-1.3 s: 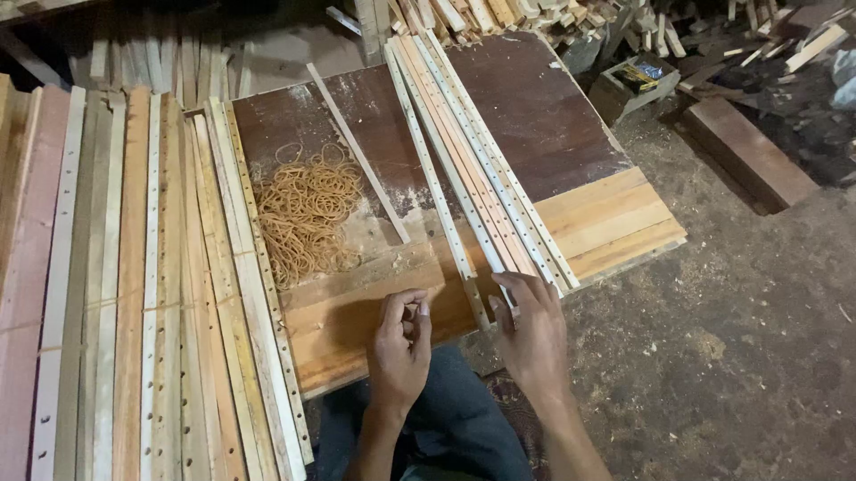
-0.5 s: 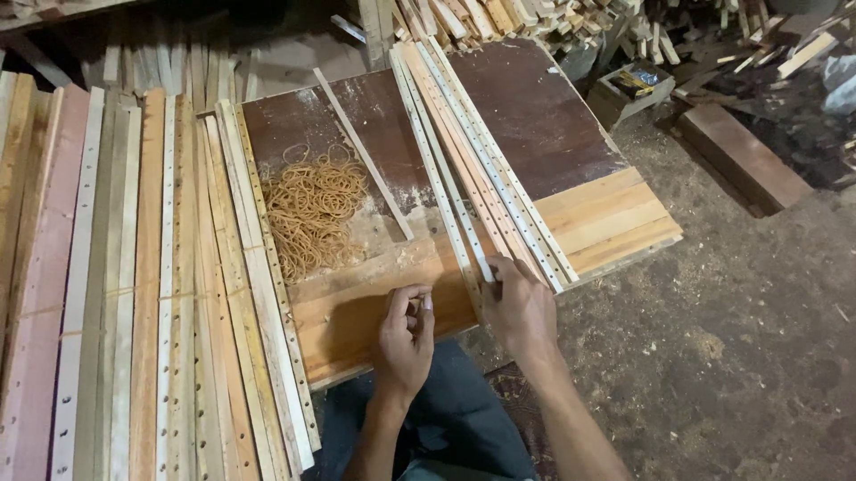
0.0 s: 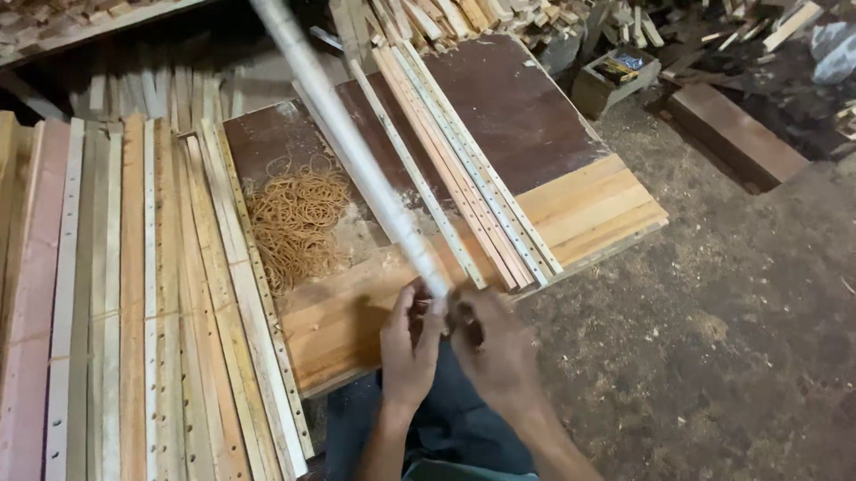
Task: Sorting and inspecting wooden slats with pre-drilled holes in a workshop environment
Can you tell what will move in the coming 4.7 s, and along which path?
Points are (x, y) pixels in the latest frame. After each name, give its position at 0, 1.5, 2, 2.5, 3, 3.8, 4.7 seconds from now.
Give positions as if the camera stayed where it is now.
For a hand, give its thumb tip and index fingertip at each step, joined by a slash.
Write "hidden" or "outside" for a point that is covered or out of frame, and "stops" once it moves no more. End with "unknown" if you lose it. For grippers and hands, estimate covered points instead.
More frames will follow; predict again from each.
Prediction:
white drilled wooden slat: (356, 155) (386, 158) (380, 153) (373, 157) (353, 161) stops
pink drilled wooden slat: (443, 168) (443, 168) (432, 163) (405, 158) (364, 158) stops
left hand: (438, 303)/(441, 284) (448, 277)/(445, 259) (453, 276)/(450, 257) (446, 284)/(447, 270) (440, 288)/(447, 275) (439, 292)/(447, 285) (437, 296)/(444, 279)
right hand: (458, 323)/(455, 299) (497, 267)/(490, 252) (485, 271)/(484, 252) (469, 295)/(456, 269) (447, 311)/(445, 281) (447, 321)/(448, 282) (452, 328)/(453, 291)

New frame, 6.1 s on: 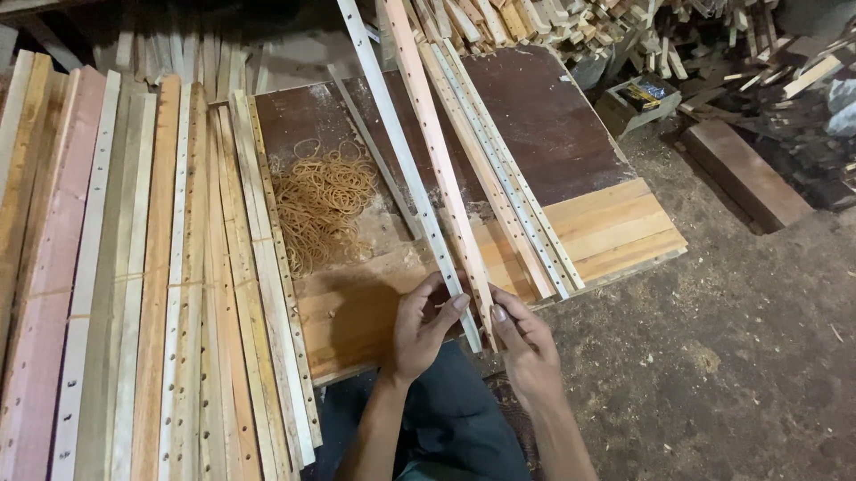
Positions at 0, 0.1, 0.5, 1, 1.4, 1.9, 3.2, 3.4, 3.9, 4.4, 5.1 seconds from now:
pink drilled wooden slat: (437, 155) (440, 155) (439, 156) (417, 156) (430, 155) (430, 153) (423, 156) (421, 156) (432, 156) (434, 155) (415, 155)
left hand: (464, 296)/(471, 281) (465, 296)/(471, 288) (467, 297)/(467, 296) (469, 298)/(473, 285) (473, 299)/(477, 283) (469, 299)/(477, 285) (449, 293)/(464, 271) (449, 294)/(466, 270) (453, 294)/(466, 269) (460, 299)/(464, 274) (464, 298)/(451, 269)
right hand: (496, 316)/(484, 292) (495, 317)/(484, 292) (495, 314)/(484, 290) (477, 329)/(476, 296) (472, 329)/(478, 294) (476, 327)/(481, 298) (493, 329)/(492, 304) (492, 328)/(492, 302) (493, 325)/(496, 300) (502, 316)/(491, 296) (479, 329)/(484, 296)

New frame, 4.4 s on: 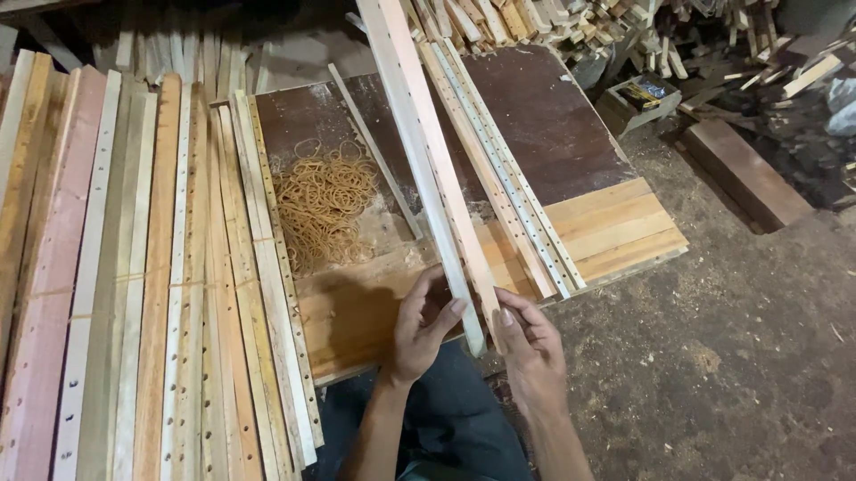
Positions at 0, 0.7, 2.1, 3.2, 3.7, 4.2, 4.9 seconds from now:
white drilled wooden slat: (415, 158) (402, 158) (178, 302) outside hidden hidden hidden
pink drilled wooden slat: (436, 155) (417, 155) (177, 285) outside outside outside outside
tan rubber band: hidden hidden hidden hidden (359, 256) (364, 236) (388, 303)
left hand: (462, 299)/(467, 274) (466, 299)/(453, 270) (454, 361)/(441, 324) (401, 408)/(410, 353) (390, 361)/(384, 372) (378, 351)/(367, 363) (391, 350)/(388, 350)
right hand: (504, 316)/(493, 297) (481, 330)/(486, 296) (482, 365)/(488, 341) (426, 372)/(428, 324) (384, 272)/(375, 257) (373, 242)/(368, 243) (409, 313)/(406, 314)

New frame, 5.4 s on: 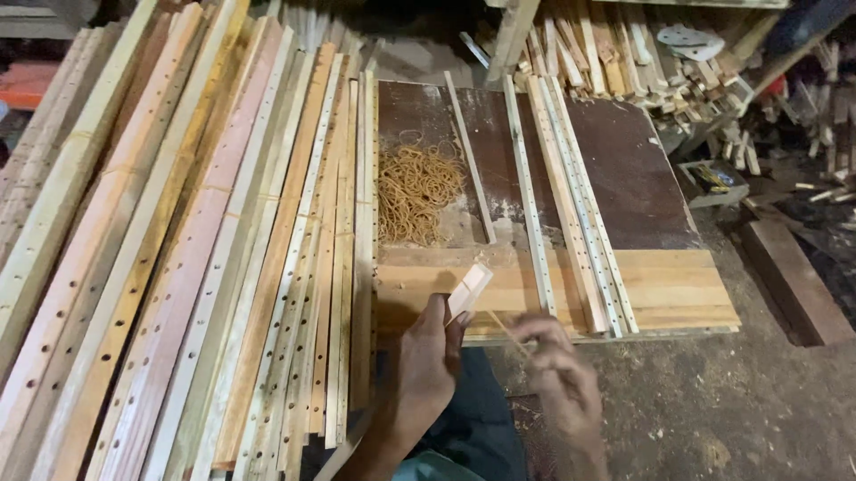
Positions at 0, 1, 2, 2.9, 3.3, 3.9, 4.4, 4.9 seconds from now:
white drilled wooden slat: hidden (366, 446) (458, 415) (475, 387) (496, 361) (489, 337) (500, 306) (464, 268)
pink drilled wooden slat: (348, 448) (377, 431) (456, 403) (471, 378) (497, 352) (482, 330) (490, 303) (453, 266)
tan rubber band: (491, 310) hidden (602, 285) (562, 303) (560, 304) (510, 303) (496, 303) hidden
left hand: (440, 352)/(450, 335) (499, 378)/(508, 372) (506, 397)/(486, 399) (504, 377)/(488, 379) (504, 379)/(484, 378) (472, 360)/(471, 359) (463, 364)/(474, 344) (429, 355)/(460, 351)
right hand: (529, 369)/(522, 372) (522, 347)/(522, 340) (608, 306)/(620, 292) (565, 329)/(558, 327) (566, 321)/(559, 321) (505, 335)/(507, 330) (487, 320)/(526, 292) (451, 266)/(472, 246)

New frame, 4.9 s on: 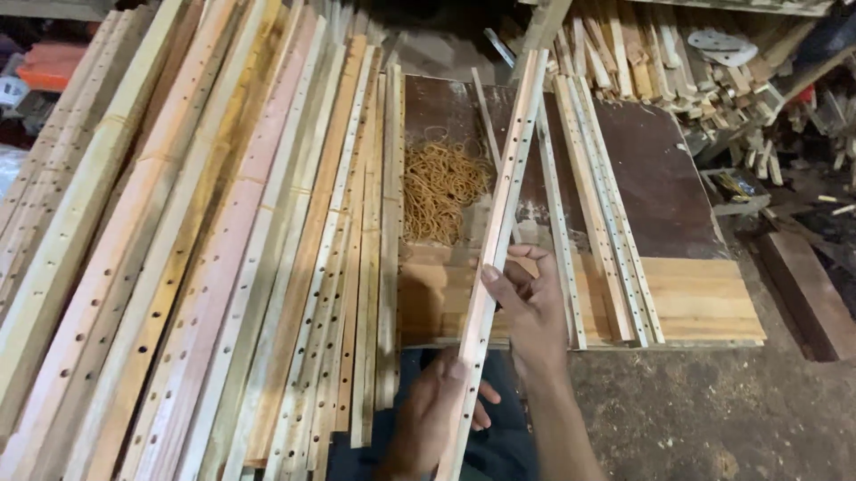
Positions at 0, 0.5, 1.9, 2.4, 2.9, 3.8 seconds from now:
white drilled wooden slat: (498, 274) (364, 217) (157, 232) hidden hidden hidden
pink drilled wooden slat: (487, 271) (346, 219) (143, 230) hidden hidden hidden
left hand: (459, 361)/(487, 357) (388, 383)/(415, 335) (256, 391)/(217, 313) (500, 322)/(500, 292) (585, 299)/(589, 288) (589, 310)/(591, 300)
right hand: (486, 271)/(507, 252) (334, 185)/(363, 167) (170, 179)/(177, 151) (529, 243)/(517, 229) (606, 306)/(615, 283) (615, 319)/(619, 277)

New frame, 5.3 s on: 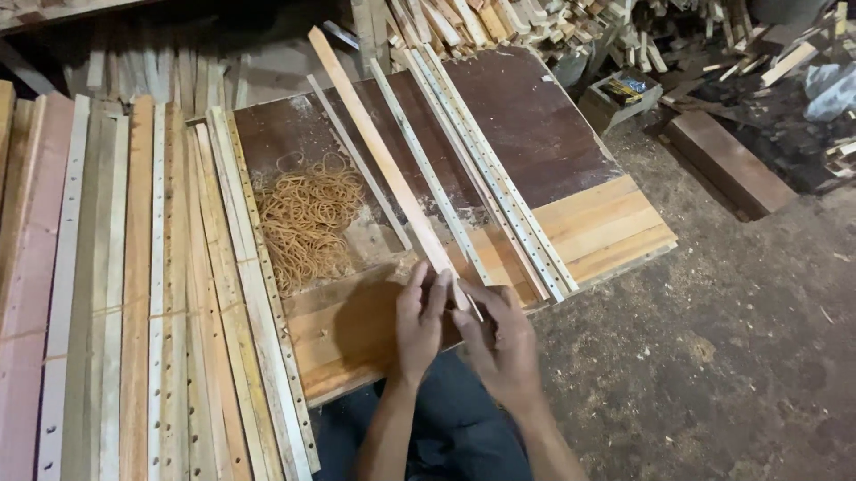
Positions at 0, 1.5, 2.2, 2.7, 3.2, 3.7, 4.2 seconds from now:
peach drilled wooden slat: (391, 171) (406, 176) (408, 174) (405, 175) (374, 178) (378, 167) (377, 160)
pale pink drilled wooden slat: (475, 178) (459, 169) (459, 171) (462, 164) (408, 156) (392, 162) (391, 155)
left hand: (444, 275)/(446, 288) (418, 272)/(419, 246) (420, 271)/(419, 246) (419, 272)/(416, 245) (428, 277)/(437, 265) (438, 278)/(439, 277) (444, 283)/(441, 266)
right hand: (463, 314)/(463, 284) (514, 273)/(509, 247) (501, 293)/(494, 265) (515, 274)/(511, 251) (464, 305)/(464, 279) (455, 313)/(453, 284) (461, 317)/(463, 288)

